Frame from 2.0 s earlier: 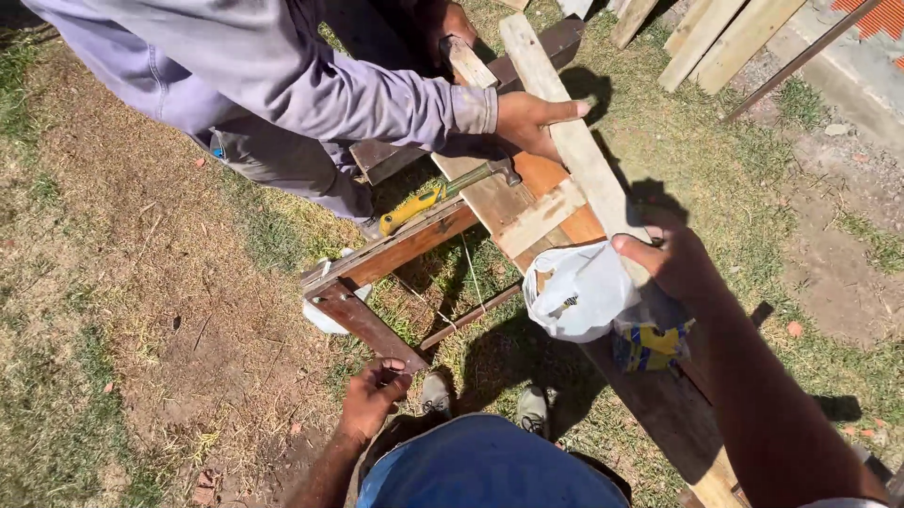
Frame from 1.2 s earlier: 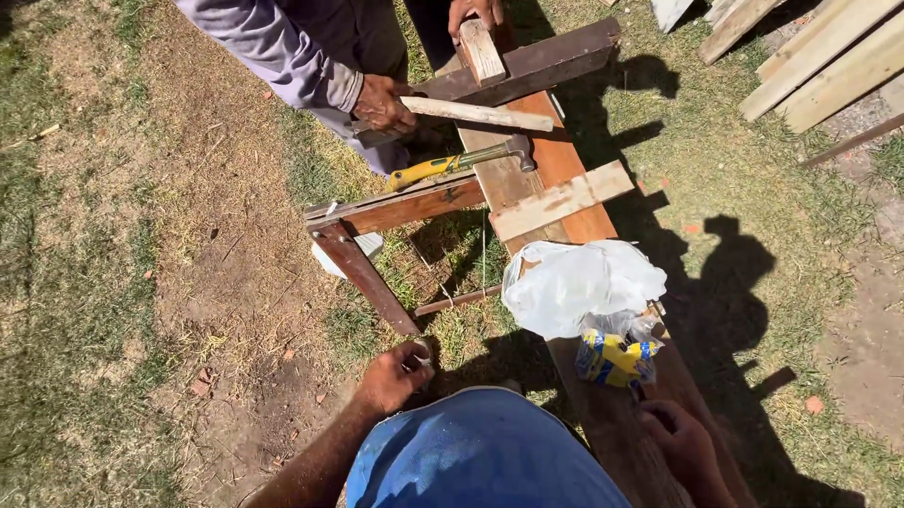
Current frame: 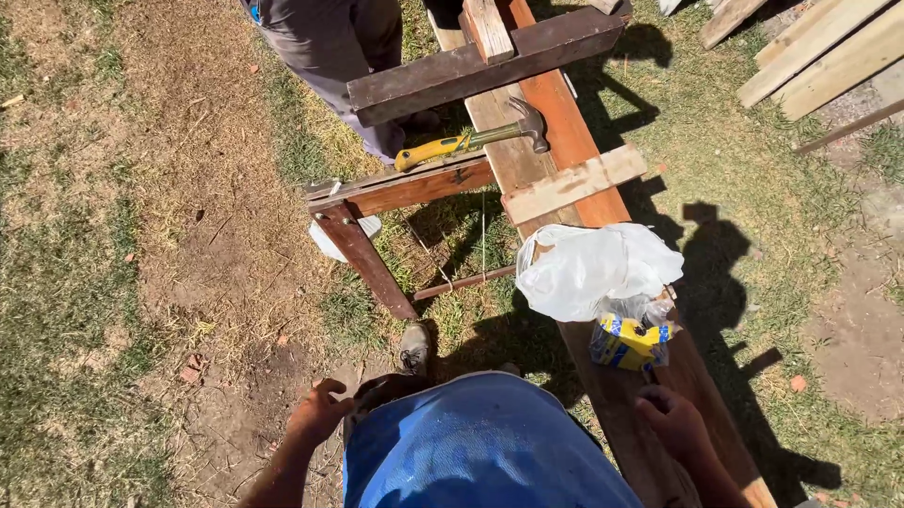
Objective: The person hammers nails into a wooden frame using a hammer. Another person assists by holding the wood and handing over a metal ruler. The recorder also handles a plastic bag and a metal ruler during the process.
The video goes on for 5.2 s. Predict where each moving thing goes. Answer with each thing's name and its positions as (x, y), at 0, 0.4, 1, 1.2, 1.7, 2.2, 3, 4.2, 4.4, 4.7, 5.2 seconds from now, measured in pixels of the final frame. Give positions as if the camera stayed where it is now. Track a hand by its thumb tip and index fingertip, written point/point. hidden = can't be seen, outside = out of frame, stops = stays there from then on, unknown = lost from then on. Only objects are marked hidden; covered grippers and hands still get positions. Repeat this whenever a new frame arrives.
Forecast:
metal try square ruler: hidden outside outside outside outside (627, 245) (280, 306) (279, 370) (286, 366) (279, 381) (297, 378)
left hand: (355, 402)/(347, 389) (336, 379)/(334, 369) (375, 297)/(371, 289) (467, 328)/(467, 317) (564, 381)/(565, 365) (526, 365)/(546, 316) (319, 367)/(312, 356) (342, 420)/(332, 412) (345, 423)/(337, 415) (339, 440)/(332, 433) (356, 439)/(348, 436)
right hand: (640, 398)/(639, 391) (714, 321)/(715, 314) outside outside outside (592, 318)/(588, 307) (503, 350)/(513, 337) (545, 348)/(541, 344) (555, 360)/(556, 358) (566, 358)/(564, 355) (580, 356)/(578, 353)

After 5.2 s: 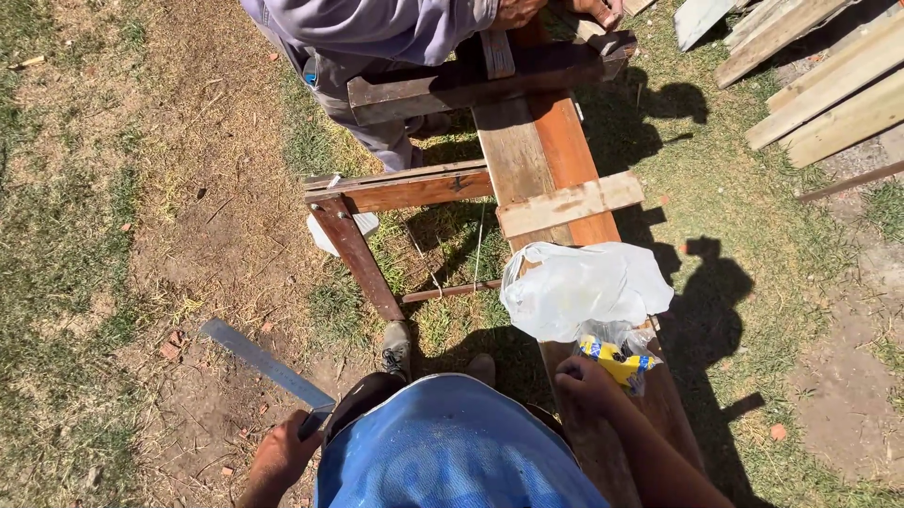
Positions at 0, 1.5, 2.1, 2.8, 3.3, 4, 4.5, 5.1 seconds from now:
metal try square ruler: (271, 367) (276, 354) (275, 355) (274, 354) (279, 355) (282, 353) stops
left hand: (321, 436)/(314, 432) (325, 423)/(317, 422) (324, 424)/(315, 417) (324, 424)/(314, 421) (326, 423)/(319, 420) (330, 422)/(322, 417) stops
right hand: (558, 378)/(556, 375) (559, 372)/(556, 370) (559, 373)/(557, 371) (558, 373)/(557, 371) (558, 373)/(556, 371) (558, 373)/(557, 371) (559, 375)/(557, 372) (564, 398)/(565, 396)

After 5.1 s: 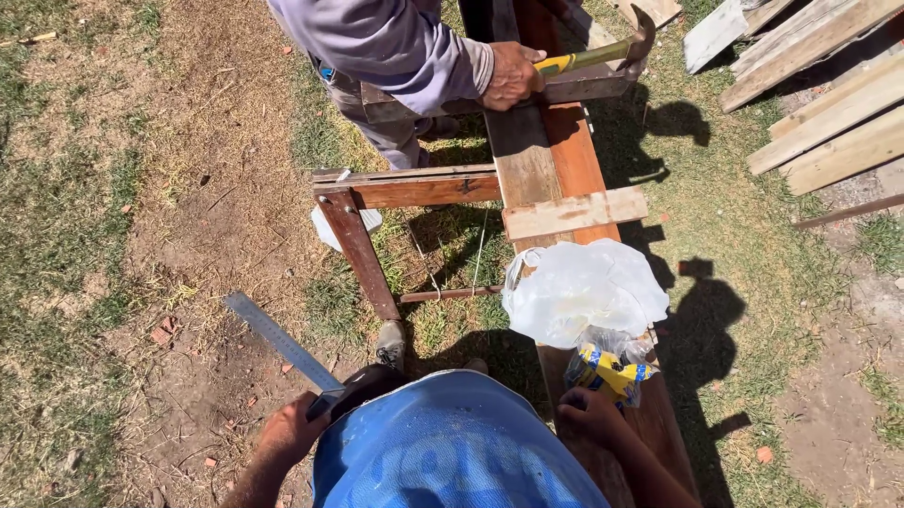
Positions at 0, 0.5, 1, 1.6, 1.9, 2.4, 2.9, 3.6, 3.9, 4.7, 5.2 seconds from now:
metal try square ruler: (287, 346) (366, 306) (361, 314) (309, 309) (279, 248) (271, 333) (206, 409) (267, 317) (318, 232) (471, 23) (466, 3)
left hand: (331, 415)/(321, 409) (380, 387)/(381, 366) (397, 380)/(393, 363) (344, 349)/(339, 332) (319, 320)/(310, 307) (291, 407)/(287, 385) (222, 492)/(226, 469) (278, 381)/(275, 383) (313, 296)/(319, 296) (474, 84)/(475, 84) (452, 41)/(431, 13)
right hand: (560, 408)/(560, 406) (551, 397)/(550, 395) (578, 374)/(577, 367) (510, 419)/(515, 411) (480, 473)/(489, 464) (540, 499)/(542, 494) outside (534, 485)/(536, 485) (511, 395)/(515, 390) (510, 260)/(508, 265) (538, 239)/(533, 241)

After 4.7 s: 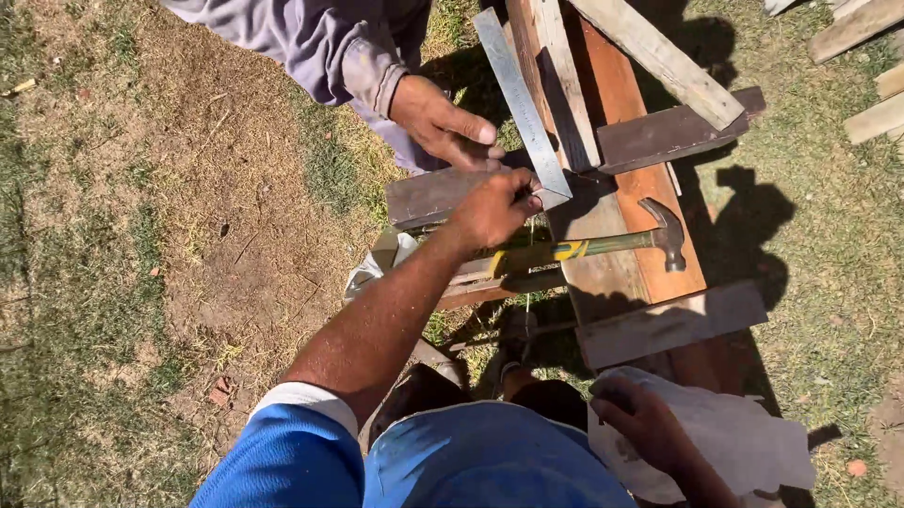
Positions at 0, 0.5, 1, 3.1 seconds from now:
metal try square ruler: (523, 113) (508, 69) (508, 69) hidden
left hand: (536, 204)/(534, 192) (498, 136)/(464, 95) (356, 324)/(339, 292) unknown
right hand: (596, 402)/(591, 397) (628, 369)/(618, 362) (594, 401)/(592, 384) outside

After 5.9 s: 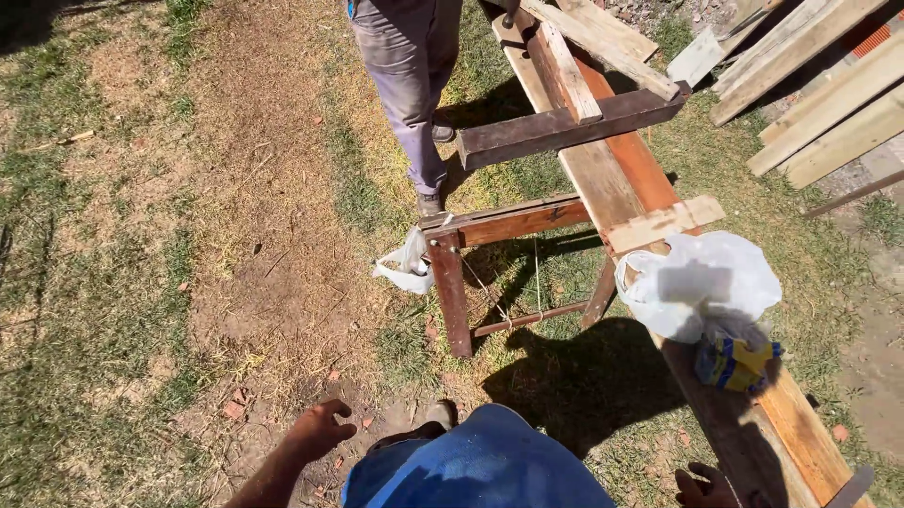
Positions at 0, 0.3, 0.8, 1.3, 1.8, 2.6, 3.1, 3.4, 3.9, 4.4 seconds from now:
left hand: (355, 430)/(349, 417) (325, 424)/(319, 418) (339, 442)/(335, 435) (325, 424)/(322, 418) (320, 435)/(318, 430) (324, 432)/(321, 424) (324, 431)/(320, 425) (327, 429)/(323, 423) (332, 424)/(329, 416) (334, 423)/(331, 416)
right hand: (677, 467)/(686, 464) (598, 433)/(603, 424) (586, 457)/(590, 452) (583, 486)/(587, 482) (567, 472)/(570, 465) (571, 482)/(567, 475) (565, 482)/(563, 477) (570, 487)/(566, 479) stops

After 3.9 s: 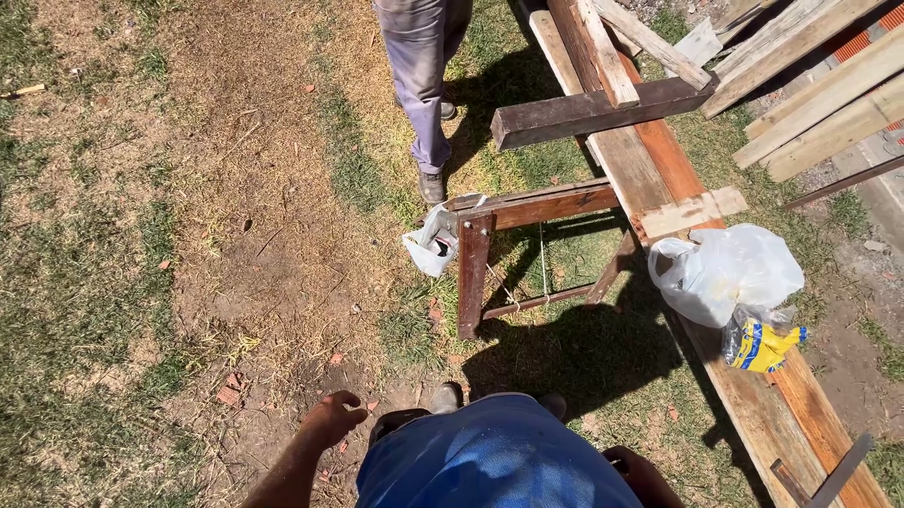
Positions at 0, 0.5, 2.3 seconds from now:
left hand: (366, 413)/(359, 405) (369, 412)/(363, 405) (467, 381)/(452, 376)
right hand: (603, 470)/(597, 461) (606, 473)/(597, 462) (666, 344)/(659, 333)

